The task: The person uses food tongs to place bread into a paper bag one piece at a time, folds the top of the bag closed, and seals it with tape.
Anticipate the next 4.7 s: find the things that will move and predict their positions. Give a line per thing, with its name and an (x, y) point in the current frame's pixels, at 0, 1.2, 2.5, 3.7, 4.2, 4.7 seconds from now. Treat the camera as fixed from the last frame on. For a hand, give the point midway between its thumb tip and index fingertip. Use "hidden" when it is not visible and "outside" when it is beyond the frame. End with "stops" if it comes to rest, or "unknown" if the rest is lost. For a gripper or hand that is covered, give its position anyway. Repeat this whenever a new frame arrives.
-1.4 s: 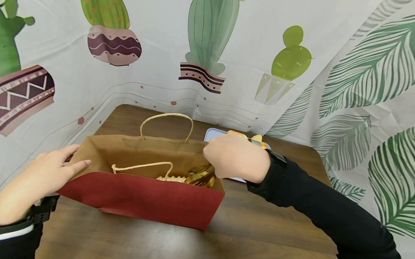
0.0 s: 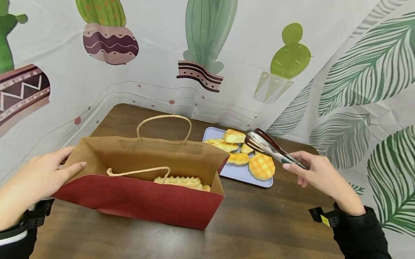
metal food tongs: (278, 153) (293, 204) (284, 194) (281, 176) (279, 173) (265, 172)
round crosshatched bun: (261, 166) (261, 166) (262, 164) (251, 147) (241, 140) (218, 144)
right hand: (281, 163) (288, 205) (280, 193) (282, 186) (281, 183) (269, 180)

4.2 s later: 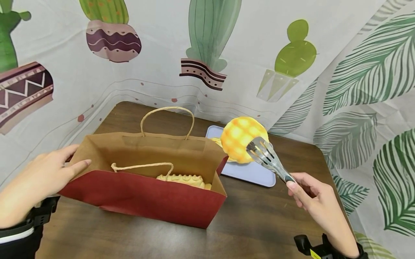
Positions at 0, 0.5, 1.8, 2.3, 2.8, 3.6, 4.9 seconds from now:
metal food tongs: (283, 173) (268, 172) (166, 158) (153, 163) (146, 172) (166, 167) (268, 160)
round crosshatched bun: (244, 140) (221, 143) (126, 159) (122, 164) (122, 172) (124, 177) (124, 177)
right hand: (284, 183) (272, 181) (178, 163) (164, 166) (160, 174) (177, 172) (271, 168)

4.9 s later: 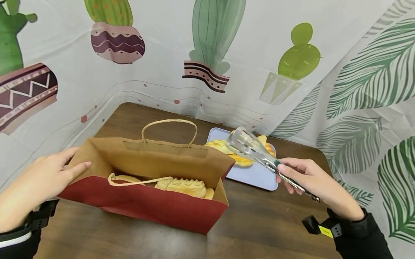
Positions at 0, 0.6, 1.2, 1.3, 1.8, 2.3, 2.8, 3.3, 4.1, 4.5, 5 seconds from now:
metal food tongs: (271, 164) (261, 187) (248, 189) (247, 187) (248, 191) (260, 184) (271, 172) (285, 170) (254, 189) (237, 202) (222, 210)
long braided bread: (241, 161) (241, 161) (241, 161) (241, 161) (240, 160) (245, 149) (252, 140) (262, 129) (210, 149) (187, 158) (161, 171)
right hand: (273, 171) (256, 187) (243, 186) (241, 185) (242, 187) (256, 186) (271, 179) (282, 177) (259, 202) (239, 214) (217, 214)

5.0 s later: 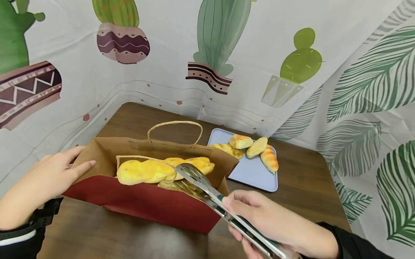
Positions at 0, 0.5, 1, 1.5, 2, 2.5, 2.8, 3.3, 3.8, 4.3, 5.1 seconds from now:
metal food tongs: (227, 209) (222, 194) (227, 188) (243, 189) (273, 187) (296, 184) (293, 181) (278, 181) (265, 168) (261, 163) (263, 163)
long braided bread: (165, 170) (159, 169) (155, 176) stops
right hand: (223, 213) (214, 194) (217, 188) (234, 190) (265, 188) (289, 180) (288, 179) (272, 179) (260, 167) (256, 160) (258, 163)

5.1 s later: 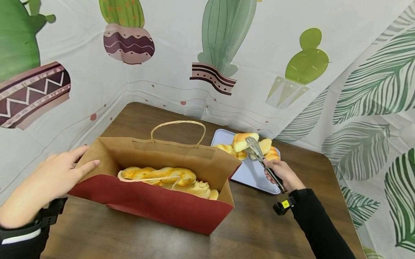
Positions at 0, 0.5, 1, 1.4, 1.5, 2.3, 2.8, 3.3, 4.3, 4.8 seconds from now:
metal food tongs: (267, 165) (277, 162) (286, 159) (287, 165) (286, 169) (253, 176) (236, 172) (235, 173) (191, 185) (177, 197)
triangular toast bread: (245, 141) (252, 134) (253, 126) (246, 127) (240, 131) (201, 150) (185, 161) (182, 166) (169, 190) (164, 200)
right hand: (261, 164) (273, 162) (284, 164) (287, 170) (285, 174) (261, 183) (247, 180) (246, 178) (204, 182) (186, 182)

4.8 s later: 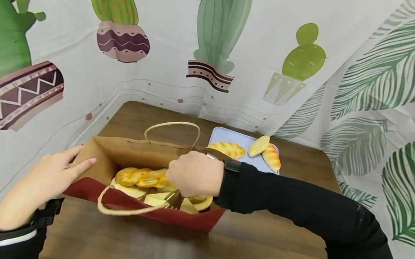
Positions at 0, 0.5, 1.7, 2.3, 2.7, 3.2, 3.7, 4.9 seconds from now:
metal food tongs: (174, 197) (172, 204) (226, 173) (267, 161) (282, 169) (263, 185) (252, 186) (257, 174)
triangular toast bread: (161, 200) (165, 207) (170, 202) stops
right hand: (183, 181) (181, 195) (236, 175) (275, 168) (279, 173) (258, 185) (245, 184) (254, 173)

